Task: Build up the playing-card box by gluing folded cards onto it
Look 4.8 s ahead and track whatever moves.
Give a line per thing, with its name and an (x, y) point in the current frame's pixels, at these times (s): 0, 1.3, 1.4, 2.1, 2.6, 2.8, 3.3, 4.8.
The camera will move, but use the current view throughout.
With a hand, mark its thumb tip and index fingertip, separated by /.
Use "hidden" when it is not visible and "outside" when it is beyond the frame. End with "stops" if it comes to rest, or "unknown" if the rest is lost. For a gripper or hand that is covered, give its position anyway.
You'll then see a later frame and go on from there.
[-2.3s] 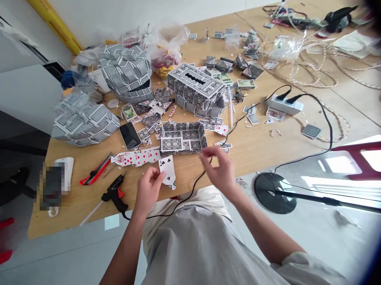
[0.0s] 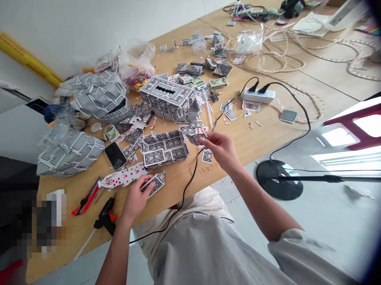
three of clubs playing card: (154, 184) (176, 152) (176, 152) (176, 153) (155, 177) (154, 178) (167, 162) (187, 149)
left hand: (155, 182)/(154, 179) (178, 156)/(182, 148) (179, 156)/(182, 149) (179, 155)/(181, 154) (150, 179)/(147, 174) (158, 183)/(153, 174) (169, 168)/(172, 157) (187, 152)/(192, 147)
right hand: (198, 139)/(200, 141) (186, 152)/(187, 153) (187, 152)/(188, 153) (184, 152)/(187, 153) (192, 152)/(191, 150) (190, 152)/(190, 149) (187, 155)/(188, 146) (185, 158)/(188, 147)

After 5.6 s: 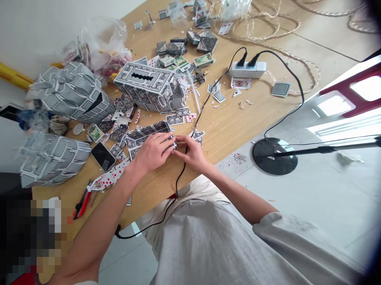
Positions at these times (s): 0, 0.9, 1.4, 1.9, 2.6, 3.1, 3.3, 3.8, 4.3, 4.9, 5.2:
small open playing-card box: (149, 138) (151, 144) (152, 144) (149, 144) (148, 144) (151, 148) stops
three of clubs playing card: (168, 143) (149, 150) (140, 155) stops
left hand: (172, 147)/(178, 140) (145, 150)/(149, 142) (136, 159)/(140, 148) (134, 165)/(134, 155) (135, 164)/(130, 158) (139, 166)/(130, 157) stops
right hand: (171, 151)/(174, 140) (158, 157)/(147, 136) (142, 178)/(140, 179) (132, 184)/(121, 176) (132, 172)/(137, 173) (130, 143)/(125, 147) (133, 145)/(128, 147) (131, 147)/(128, 148) (134, 145)/(130, 148) (119, 150)/(118, 145) (122, 147)/(124, 144)

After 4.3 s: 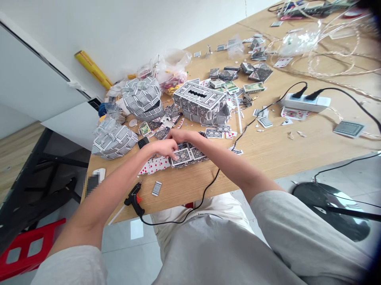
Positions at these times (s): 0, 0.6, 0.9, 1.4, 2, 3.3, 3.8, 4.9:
three of clubs playing card: (197, 152) (197, 152) (197, 152) (197, 152) (197, 152) (205, 149) stops
left hand: (178, 163)/(172, 155) (178, 164)/(171, 156) (178, 164)/(171, 155) (180, 164)/(171, 156) (181, 164)/(176, 155) (184, 166)/(180, 161) (186, 167)/(177, 161) (195, 163)/(194, 160)
right hand: (174, 145)/(170, 147) (163, 145)/(162, 142) (166, 144)/(167, 142) (178, 148)/(178, 148) (169, 148)/(169, 145) (196, 166)/(190, 162) (196, 166)/(191, 163) (198, 162)/(201, 140)

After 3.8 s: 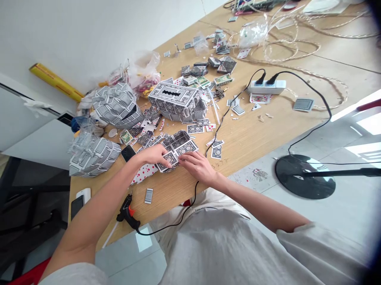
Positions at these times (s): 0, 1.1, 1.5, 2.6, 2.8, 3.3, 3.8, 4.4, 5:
left hand: (172, 168)/(163, 164) (180, 163)/(180, 159) (181, 164)/(180, 161) stops
right hand: (182, 165)/(177, 164) (184, 161)/(182, 139) (183, 163)/(181, 140) stops

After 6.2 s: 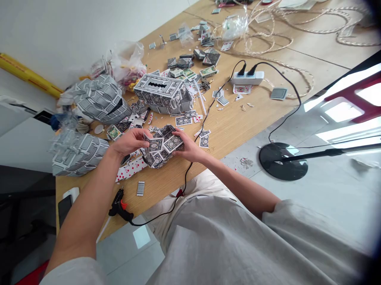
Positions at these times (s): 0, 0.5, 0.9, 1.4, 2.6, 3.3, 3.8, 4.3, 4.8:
pair of cards, diamonds and clubs: (154, 145) (126, 157) (99, 191) (103, 203) (128, 182) (132, 174) (122, 169) (137, 170) (137, 171)
left hand: (150, 147)/(149, 143) (122, 164)/(118, 162) (76, 207)/(81, 201) (81, 224)/(86, 215) (137, 193)/(138, 193) (142, 188)/(142, 184) (133, 181)/(133, 178) (146, 181)/(146, 178) (147, 183)/(147, 180)
right hand: (172, 155)/(170, 134) (173, 154)/(170, 134) (168, 157)/(162, 137) (138, 197)/(138, 197) (158, 169)/(159, 171) (167, 156)/(170, 160) (166, 161)/(164, 164) (160, 175)/(155, 175) (159, 177)/(155, 180)

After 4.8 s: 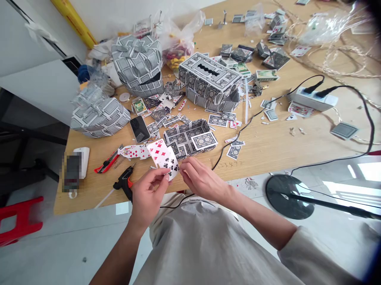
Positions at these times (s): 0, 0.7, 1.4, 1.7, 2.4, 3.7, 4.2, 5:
pair of cards, diamonds and clubs: (163, 158) (152, 128) stops
left hand: (170, 175)/(169, 171) (152, 137)/(151, 133) (174, 155)/(175, 141) (173, 156)/(174, 141) (163, 147)/(163, 153) unknown
right hand: (182, 173)/(177, 174) (220, 128)/(226, 132) (181, 158)/(181, 156) (181, 159)/(181, 157) (175, 158)/(173, 154) (174, 156)/(175, 142) (184, 153)/(176, 145) (186, 153)/(179, 145)

